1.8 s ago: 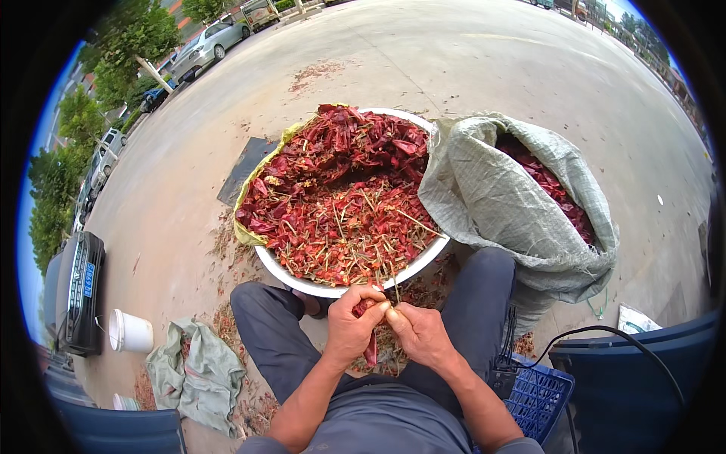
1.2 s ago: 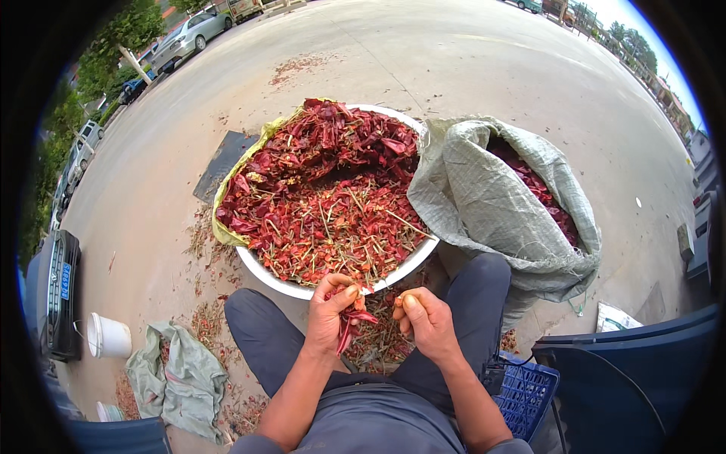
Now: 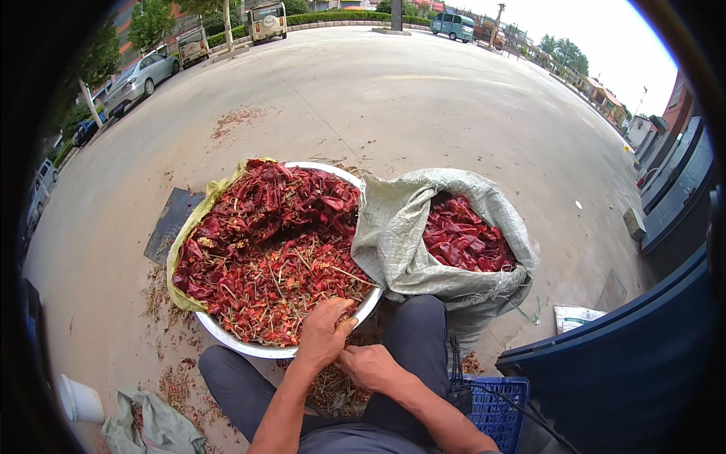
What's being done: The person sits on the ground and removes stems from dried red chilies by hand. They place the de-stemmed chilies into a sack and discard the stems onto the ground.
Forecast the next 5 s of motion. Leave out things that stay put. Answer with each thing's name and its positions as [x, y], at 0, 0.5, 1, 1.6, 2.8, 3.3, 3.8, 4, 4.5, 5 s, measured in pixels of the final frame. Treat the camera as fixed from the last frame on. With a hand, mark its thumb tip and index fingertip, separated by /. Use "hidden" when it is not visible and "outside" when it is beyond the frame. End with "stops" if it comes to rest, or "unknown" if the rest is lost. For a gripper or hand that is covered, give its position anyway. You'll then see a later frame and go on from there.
handful of dried red chilies: hidden hidden hidden hidden hidden [260, 277] [225, 281] [226, 276] [258, 268] [233, 259]
left hand: [355, 320]/[351, 301] [276, 272]/[270, 259] [284, 288]/[284, 285] [251, 280]/[257, 286] [265, 247]/[266, 253] [267, 267]/[267, 265] [218, 269]/[219, 266] [223, 263]/[224, 260] [268, 260]/[269, 259] [223, 242]/[230, 238]
right hand: [343, 363]/[344, 359] [298, 328]/[294, 325] [307, 246]/[310, 246] [292, 281]/[298, 275] [289, 270]/[287, 261] [288, 277]/[291, 277] [272, 292]/[267, 284] [279, 301]/[275, 295] [280, 261]/[279, 267] [308, 297]/[308, 287]

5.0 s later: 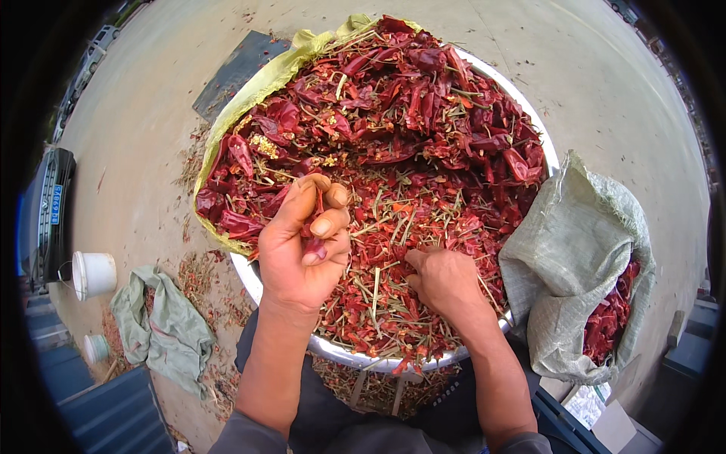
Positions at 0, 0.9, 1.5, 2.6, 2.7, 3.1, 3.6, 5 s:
handful of dried red chilies: [314, 235] [405, 248] [381, 249] [364, 245] [364, 245] [393, 236] hidden [383, 258]
left hand: [300, 186]/[317, 183] [421, 256]/[415, 244] [380, 216]/[393, 215] [369, 211]/[380, 216] [370, 211]/[379, 216] [404, 242]/[398, 221] [408, 267]/[408, 263] [386, 272]/[392, 253]
right hand: [413, 279]/[418, 260] [420, 261]/[432, 238] [432, 239]/[436, 232] [395, 253]/[410, 256] [394, 253]/[405, 253] [412, 254]/[412, 251] [416, 260]/[426, 253] [399, 311]/[411, 311]

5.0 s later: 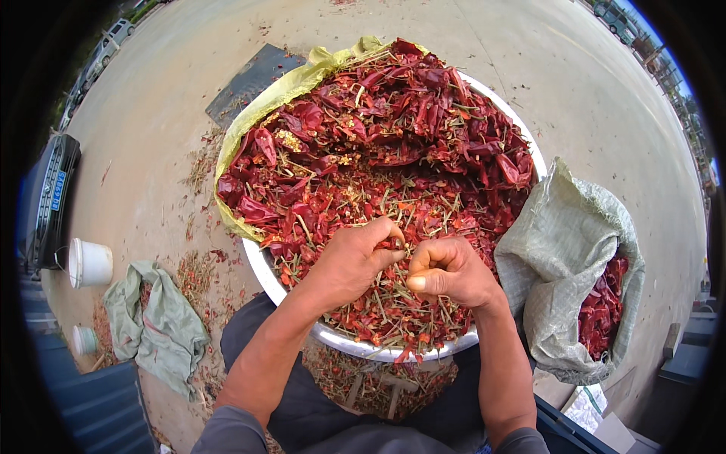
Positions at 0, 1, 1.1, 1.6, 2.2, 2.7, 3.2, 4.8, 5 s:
handful of dried red chilies: [391, 243] hidden hidden hidden [412, 267] [412, 243] hidden [419, 246] [417, 249]
left hand: [394, 255]/[400, 239] [396, 273]/[389, 272] [394, 271]/[389, 270] [401, 259]/[399, 259] [411, 243]/[406, 245] [413, 251]/[416, 249] [410, 272]/[398, 270] [415, 248]/[409, 249] [411, 254]/[405, 257]
right hand: [408, 281]/[419, 286] [414, 278]/[413, 266] [418, 278]/[421, 275] [414, 261]/[424, 260] [427, 234]/[430, 237] [450, 242]/[448, 239] [421, 274]/[424, 266] [425, 254]/[426, 247] [423, 260]/[433, 262]

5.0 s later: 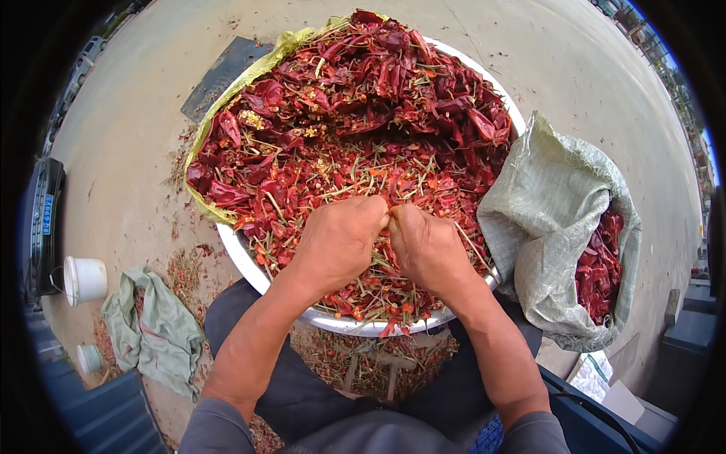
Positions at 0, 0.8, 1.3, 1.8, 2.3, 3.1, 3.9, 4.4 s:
handful of dried red chilies: [384, 210] [369, 217] hidden hidden hidden [379, 196] [370, 313] [376, 378]
left hand: [380, 217]/[374, 221] [356, 197]/[386, 212] [307, 152]/[317, 156] [326, 148]/[337, 163] [346, 159]/[349, 172] [384, 207]/[389, 185] [381, 323]/[383, 293] [380, 378]/[381, 370]
right hand: [395, 223]/[406, 224] [401, 191]/[409, 190] [407, 160]/[408, 151] [399, 154]/[398, 145] [404, 188]/[403, 172] [399, 197]/[393, 221] [389, 313]/[388, 308] [391, 382]/[400, 380]

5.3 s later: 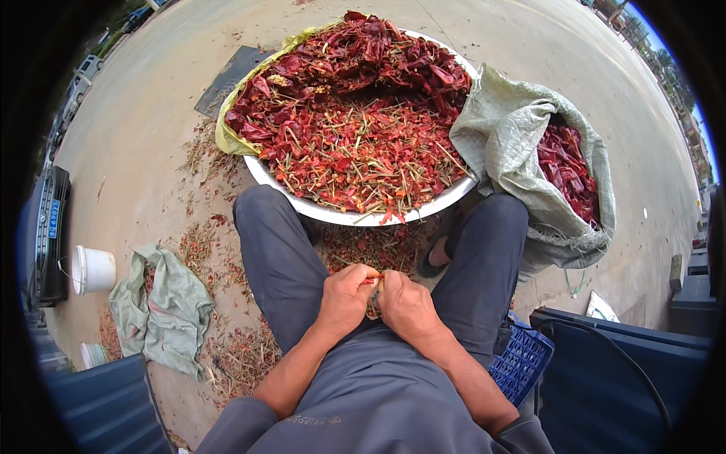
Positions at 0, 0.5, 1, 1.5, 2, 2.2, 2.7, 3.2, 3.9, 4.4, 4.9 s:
handful of dried red chilies: [372, 279] [370, 284] [300, 224] [303, 160] [343, 110] [339, 110] [340, 109] [353, 113] [285, 111] [284, 109] [292, 137]
left hand: [370, 280]/[374, 273] [378, 281]/[384, 279] [298, 192]/[304, 195] [313, 135]/[316, 136] [353, 109]/[353, 107] [350, 108]/[350, 105] [356, 103]/[356, 109] [368, 111]/[372, 105] [290, 86]/[296, 83] [295, 83]/[298, 79] [299, 162]/[288, 154]
right hand: [384, 287]/[391, 285] [378, 287]/[377, 298] [356, 183]/[356, 170] [357, 139]/[360, 137] [361, 110]/[358, 111] [358, 110]/[358, 111] [362, 116]/[365, 99] [371, 111]/[367, 105] [343, 143]/[339, 130] [369, 143]/[370, 142] [383, 124]/[387, 119]

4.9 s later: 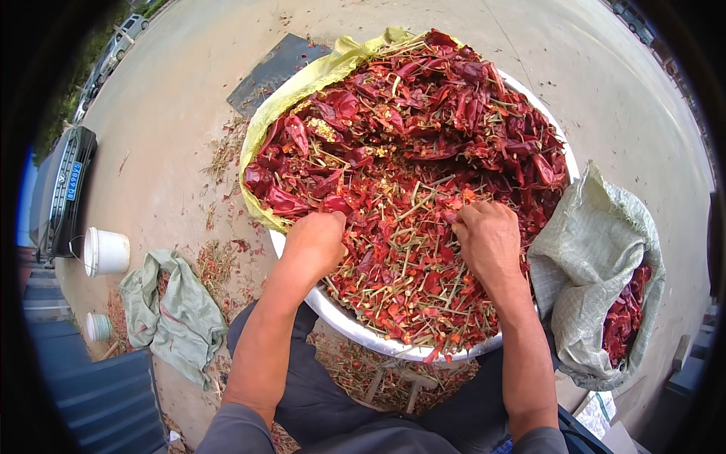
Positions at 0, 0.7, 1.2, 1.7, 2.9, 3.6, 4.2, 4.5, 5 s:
handful of dried red chilies: [336, 209] [404, 225] [425, 226] [343, 209] [423, 211] [573, 276] hidden hidden hidden
small red chili piece: hidden hidden hidden hidden hidden hidden hidden [650, 308] [489, 351]
left hand: [342, 246]/[329, 233] [415, 241]/[411, 225] [432, 245]/[433, 233] [321, 163]/[343, 176] [418, 228]/[417, 213] [596, 233]/[588, 244] [655, 294]/[661, 283] [646, 310]/[654, 305] [499, 370]/[505, 369]
right hand: [457, 224]/[464, 218] [429, 224]/[433, 239] [443, 220]/[444, 239] [442, 222]/[445, 219] [435, 223]/[433, 223] [488, 242]/[489, 233] [495, 233]/[493, 225] [488, 240]/[488, 229] [471, 352]/[473, 340]

